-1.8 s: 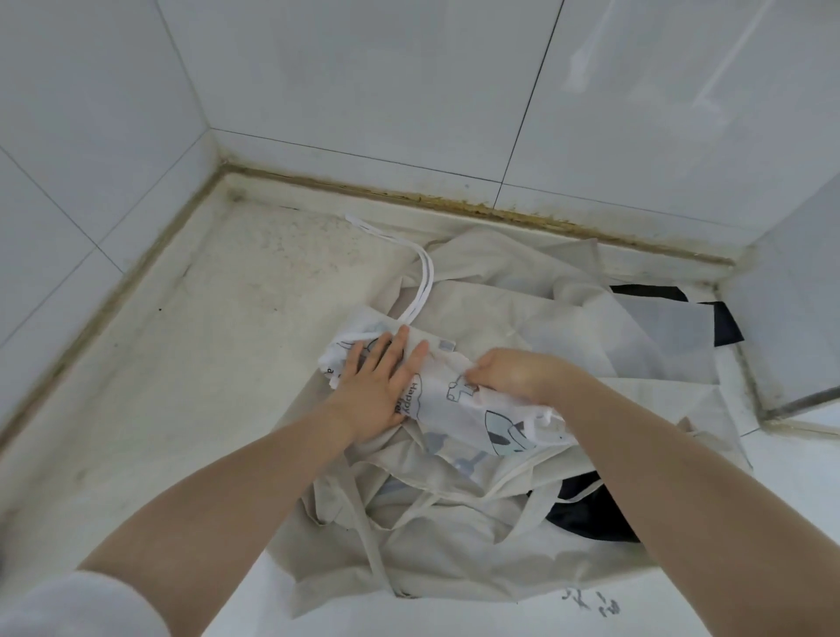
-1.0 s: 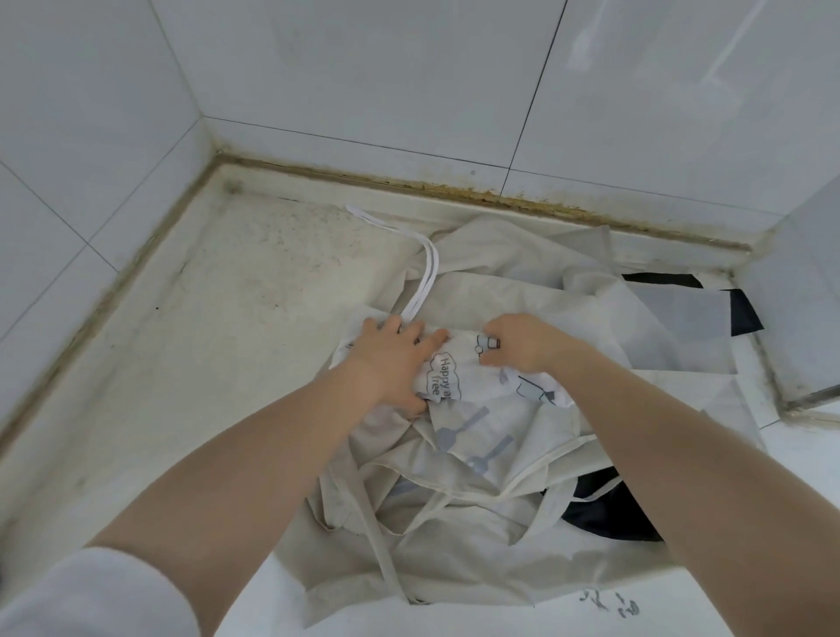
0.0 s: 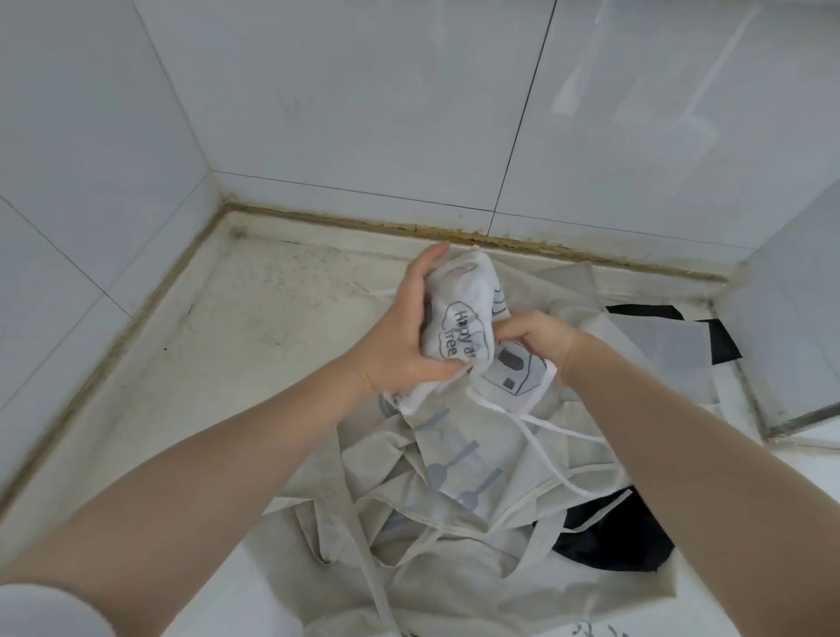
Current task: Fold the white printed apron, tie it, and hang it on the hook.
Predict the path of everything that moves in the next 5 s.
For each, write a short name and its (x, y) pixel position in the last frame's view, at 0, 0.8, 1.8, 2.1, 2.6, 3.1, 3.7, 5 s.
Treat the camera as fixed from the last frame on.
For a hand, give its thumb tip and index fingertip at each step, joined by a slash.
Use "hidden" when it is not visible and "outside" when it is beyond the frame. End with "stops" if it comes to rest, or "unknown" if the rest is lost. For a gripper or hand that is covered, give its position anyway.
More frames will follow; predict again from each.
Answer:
white printed apron: (472, 335) (494, 301) (630, 238) (602, 224) (613, 270) (606, 320) (581, 332) (555, 276)
left hand: (475, 360)/(451, 245) (483, 262)/(486, 258) (559, 208)/(568, 262) (625, 198)/(626, 218) (587, 318)/(586, 248) (576, 346)/(589, 307) (484, 226)/(512, 253) (569, 264)/(534, 256)
right hand: (466, 348)/(440, 342) (517, 328)/(537, 223) (660, 250)/(698, 235) (637, 323)/(647, 271) (687, 260)/(681, 267) (649, 302)/(678, 291) (642, 324)/(637, 315) (578, 307)/(588, 295)

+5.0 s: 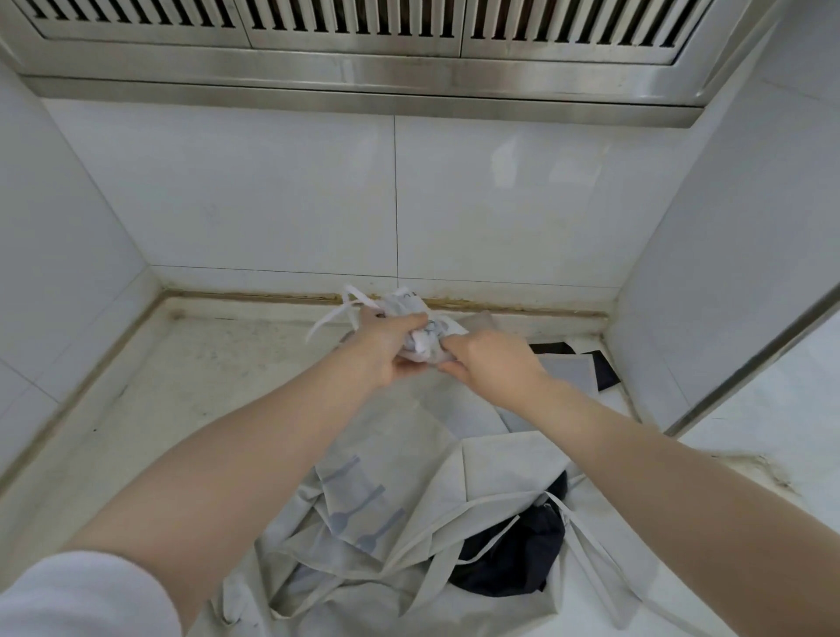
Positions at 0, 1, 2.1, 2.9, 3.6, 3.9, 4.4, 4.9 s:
white printed apron: (420, 330) (407, 275) (390, 396) stops
left hand: (430, 319)/(408, 314) (398, 297)/(366, 258) (374, 395)/(364, 369) (390, 419)/(390, 414) (395, 418)/(393, 419) (400, 422)/(393, 415) (391, 426)/(403, 412) (396, 430)/(408, 420)
right hand: (434, 355)/(450, 343) (441, 349)/(438, 360) (406, 409)/(394, 412) (404, 424)/(389, 415) (386, 420)/(378, 416) (387, 431)/(377, 426) (394, 425)/(387, 411) (396, 423)/(394, 428)

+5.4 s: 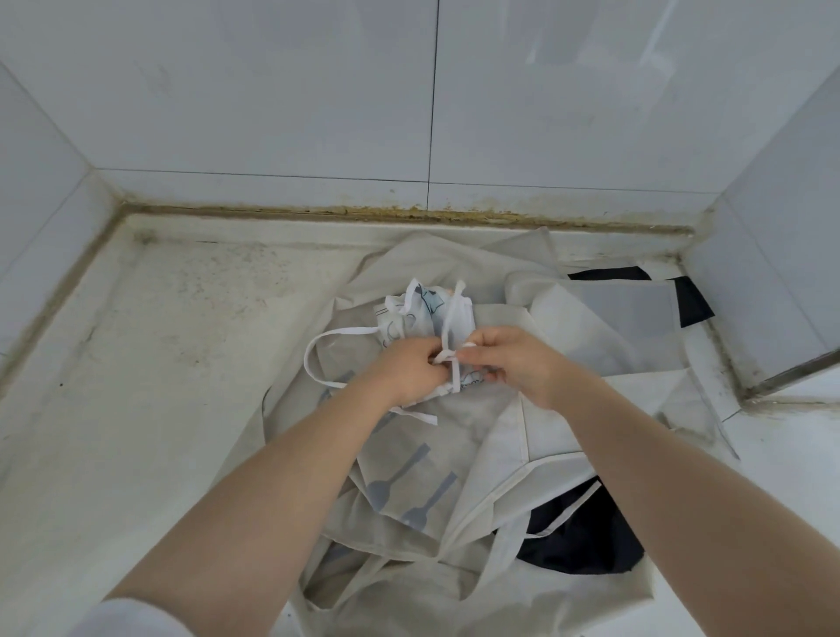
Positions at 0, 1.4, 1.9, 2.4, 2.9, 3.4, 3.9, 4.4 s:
white printed apron: (430, 331) (426, 327) (437, 336) (438, 315) (449, 376) (433, 388) (442, 392) (449, 398)
left hand: (452, 364)/(450, 371) (445, 365)/(434, 341) (449, 368)/(409, 294) (431, 333)/(402, 292) (430, 385)/(443, 382) (389, 327)/(411, 288) (431, 329)/(425, 338) (483, 359)/(483, 356)
right hand: (451, 360)/(468, 362) (444, 361)/(421, 331) (451, 333)/(459, 312) (470, 324)/(466, 311) (495, 361)/(473, 358) (421, 389)/(437, 363) (436, 391)/(449, 384) (436, 336)/(438, 366)

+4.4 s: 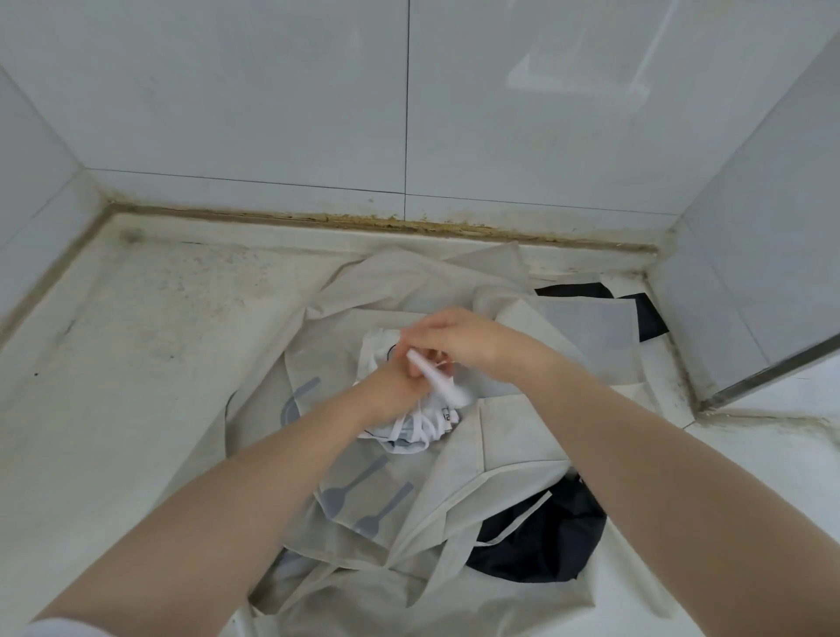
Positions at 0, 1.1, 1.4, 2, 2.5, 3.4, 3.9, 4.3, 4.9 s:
white printed apron: (409, 398) (422, 393) (413, 410) (457, 378) (545, 320) (589, 384) (586, 402) (586, 388) (577, 375)
left hand: (445, 362)/(447, 359) (417, 356)/(424, 368) (417, 379)/(411, 372) (459, 326)/(471, 327) (526, 270)/(523, 306) (587, 319)/(587, 313) (589, 306)/(577, 328) (578, 306)/(540, 344) (560, 289)/(571, 325)
right hand: (397, 336)/(397, 365) (403, 351)/(409, 350) (404, 387)/(421, 381) (465, 315)/(456, 324) (603, 248)/(601, 267) (575, 255)/(572, 270) (586, 265)/(560, 260) (566, 248)/(573, 230) (579, 313)/(535, 260)

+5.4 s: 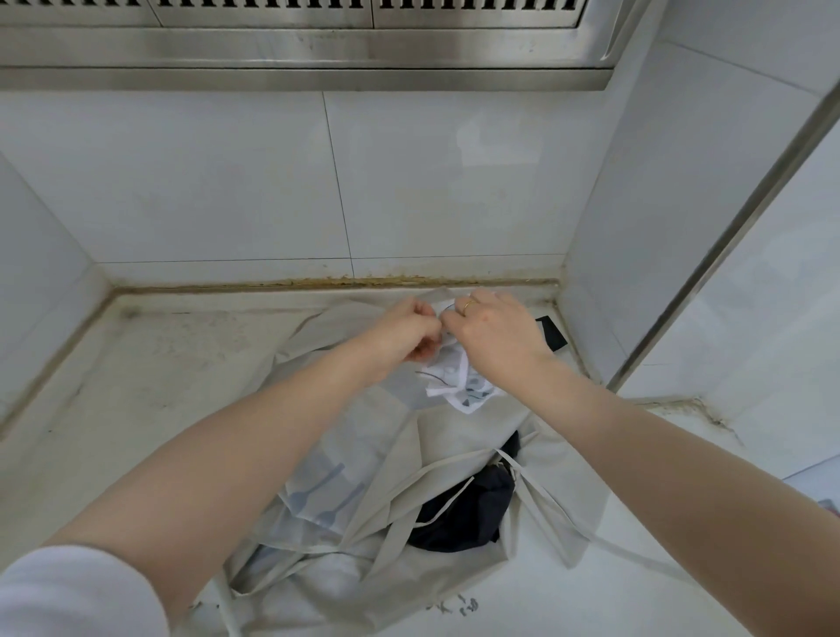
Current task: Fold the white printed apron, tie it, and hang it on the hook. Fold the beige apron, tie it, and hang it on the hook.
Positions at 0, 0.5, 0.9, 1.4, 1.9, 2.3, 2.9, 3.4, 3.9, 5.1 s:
white printed apron: (458, 372) (450, 356) (459, 344) (443, 365) (466, 323) (453, 347) (554, 309) outside outside hidden
left hand: (432, 334)/(435, 327) (440, 319)/(447, 315) (406, 310)/(401, 325) (418, 324)/(387, 335) (412, 326)/(413, 348) (436, 274)/(439, 300) (535, 337)/(587, 230) outside outside (460, 353)/(451, 363)
right hand: (489, 347)/(462, 336) (450, 308)/(440, 312) (512, 307)/(502, 293) (484, 318)/(479, 328) (470, 311)/(466, 327) (458, 311)/(448, 297) (580, 229)/(569, 251) outside outside (548, 312)/(531, 314)

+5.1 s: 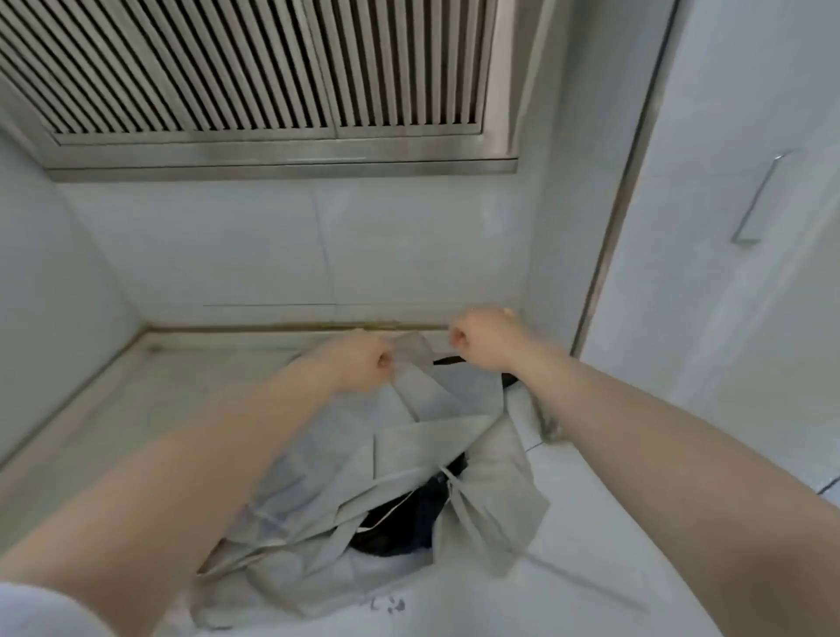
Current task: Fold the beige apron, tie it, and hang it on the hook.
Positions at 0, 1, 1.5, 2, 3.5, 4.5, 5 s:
beige apron with utensil print: (352, 470) (321, 446) (324, 456) (330, 458) (337, 435) (332, 435) (351, 434)
left hand: (388, 367)/(381, 376) (307, 420)/(322, 407) (301, 351)/(307, 345) (328, 367)/(340, 389) (291, 366)/(312, 346) (365, 370)/(375, 341) (376, 336)/(377, 343)
right hand: (460, 335)/(452, 339) (398, 380)/(399, 389) (365, 355)/(366, 345) (361, 377)/(354, 364) (389, 370)/(392, 360) (380, 354)/(387, 350) (448, 358)/(450, 366)

